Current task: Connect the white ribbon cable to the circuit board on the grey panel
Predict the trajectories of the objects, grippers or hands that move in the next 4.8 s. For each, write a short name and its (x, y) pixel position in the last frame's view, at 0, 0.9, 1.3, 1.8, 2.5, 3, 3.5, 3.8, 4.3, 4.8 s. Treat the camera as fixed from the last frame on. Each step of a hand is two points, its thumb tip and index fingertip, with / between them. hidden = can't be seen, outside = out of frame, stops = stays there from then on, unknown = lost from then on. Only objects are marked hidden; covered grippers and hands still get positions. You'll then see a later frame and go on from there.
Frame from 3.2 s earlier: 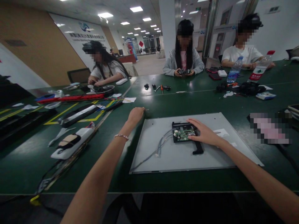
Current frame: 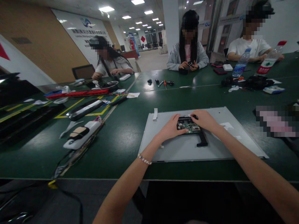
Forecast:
long white strip of tape: (155, 114) (156, 112) (156, 112) (156, 113) (168, 115) (178, 118) (179, 119) (176, 122) (168, 131) (170, 134)
left hand: (187, 131)/(181, 115) (156, 119)/(158, 117) (154, 117)/(157, 116) (154, 115)/(158, 115) (171, 115)/(173, 114) unknown
right hand: (192, 117)/(190, 117) (193, 117)/(190, 118) (194, 118)/(190, 117) (194, 116)/(190, 115) (186, 121)/(182, 112) (186, 120)/(183, 113) (185, 121)/(183, 121) (183, 125)/(178, 126) (176, 134)/(173, 135) (175, 141)/(172, 142)

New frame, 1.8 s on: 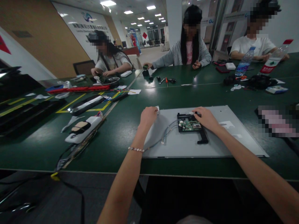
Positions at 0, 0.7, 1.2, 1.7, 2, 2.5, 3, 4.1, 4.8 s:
grey metal panel: (197, 132) (197, 132) (197, 132) (197, 132) (197, 132) (197, 132) (197, 132) (196, 131) (170, 125)
circuit board in black bracket with wires: (189, 124) (188, 124) (189, 123) (189, 123) (189, 123) (189, 123) (189, 123) (189, 123) (165, 121)
long white strip of tape: (157, 110) (169, 112) (180, 115) (180, 116) (177, 119) (168, 127) (170, 131) (168, 131) (144, 126)
left hand: (155, 112)/(159, 112) (172, 112)/(174, 111) unknown
right hand: (195, 114)/(191, 113) (187, 119)/(183, 110) (188, 117)/(184, 111) (186, 118)/(184, 118) (184, 122)/(179, 123) (177, 131)/(173, 132) (175, 138)/(172, 139) (233, 148)/(225, 133) (199, 139)/(196, 127)

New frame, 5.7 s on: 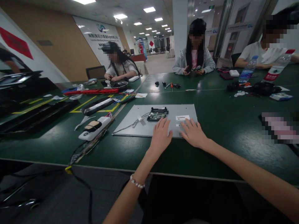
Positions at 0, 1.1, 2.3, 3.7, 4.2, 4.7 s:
grey metal panel: (160, 121) (162, 121) (160, 120) (173, 124) (180, 125) (185, 127)
circuit board in black bracket with wires: (158, 115) (152, 110) stops
left hand: (170, 130)/(172, 121) (137, 117)/(138, 117) (142, 109)/(140, 106) (138, 110)/(137, 108) (143, 109)/(142, 108) unknown
right hand: (181, 132)/(182, 123) (181, 132)/(181, 123) (181, 132)/(181, 123) (207, 108)/(205, 107) (215, 107)/(213, 106) (217, 107)/(217, 105)

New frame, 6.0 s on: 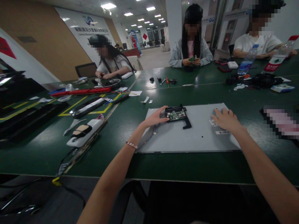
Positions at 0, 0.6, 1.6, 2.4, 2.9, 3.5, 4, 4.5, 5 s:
grey metal panel: (188, 128) (188, 128) (189, 128) (194, 129) stops
circuit board in black bracket with wires: (176, 114) (183, 119) (188, 123) (190, 125) stops
left hand: (168, 120)/(168, 107) (175, 125)/(176, 112) (155, 112)/(152, 108) (159, 115)/(156, 109) (161, 115)/(159, 113) (155, 109)/(151, 106) (141, 103)/(143, 103) (149, 104)/(147, 103) (148, 101)/(148, 104)
right hand: (213, 115)/(215, 111) (213, 116)/(215, 111) (213, 115)/(216, 110) (197, 132)/(193, 112) (198, 130)/(195, 109) (197, 131)/(194, 110) (196, 131)/(193, 111) (196, 131)/(192, 112) (195, 131)/(192, 113)

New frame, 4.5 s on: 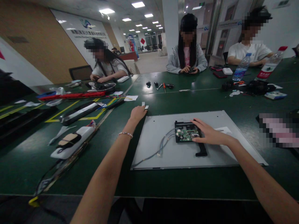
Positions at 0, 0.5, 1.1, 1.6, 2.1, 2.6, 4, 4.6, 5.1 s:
long white strip of tape: (143, 105) (141, 104) hidden hidden (157, 124) (157, 124) (162, 127) (168, 141) (169, 143)
short white piece of tape: (147, 107) (147, 105) hidden hidden (177, 120) hidden hidden hidden hidden
left hand: (146, 110)/(144, 109) (144, 107)/(145, 109) (160, 124)/(161, 126) (167, 127)/(169, 129) (174, 128)/(175, 122) (184, 141)/(187, 131) (161, 126)/(163, 125) (162, 135)/(165, 134) (164, 137)/(165, 137)
right hand: (194, 140)/(190, 119) (194, 140)/(190, 121) (193, 135)/(191, 117) (177, 130)/(169, 120) (181, 122)/(175, 118) (191, 121)/(189, 121) (190, 122)/(186, 122) (174, 145)/(172, 148) (175, 145)/(174, 148)

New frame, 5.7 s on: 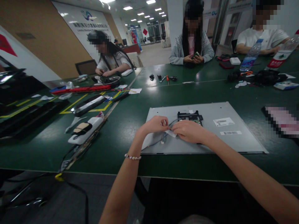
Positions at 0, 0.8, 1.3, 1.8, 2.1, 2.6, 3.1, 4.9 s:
grey metal panel: (197, 128) (197, 128) (197, 128) (187, 128) (171, 124) (148, 117) stops
circuit board in black bracket with wires: (190, 119) (190, 119) (190, 119) (190, 119) (166, 120) (138, 109) (144, 107) (144, 103)
long white strip of tape: (171, 133) (171, 134) (170, 133) (130, 121) (130, 121) (130, 121) (130, 121) hidden
left hand: (169, 129)/(167, 128) (169, 133)/(167, 128) (172, 129)/(166, 126) (155, 108)/(154, 111) (163, 111)/(163, 114) (165, 113)/(164, 117) (156, 117)/(153, 110) (140, 101)/(143, 97)
right hand: (178, 134)/(173, 136) (177, 137)/(176, 141) (227, 129)/(219, 121) (220, 136)/(214, 124) (202, 131)/(198, 122) (171, 128)/(169, 118) (168, 126)/(167, 118) (168, 126)/(167, 118)

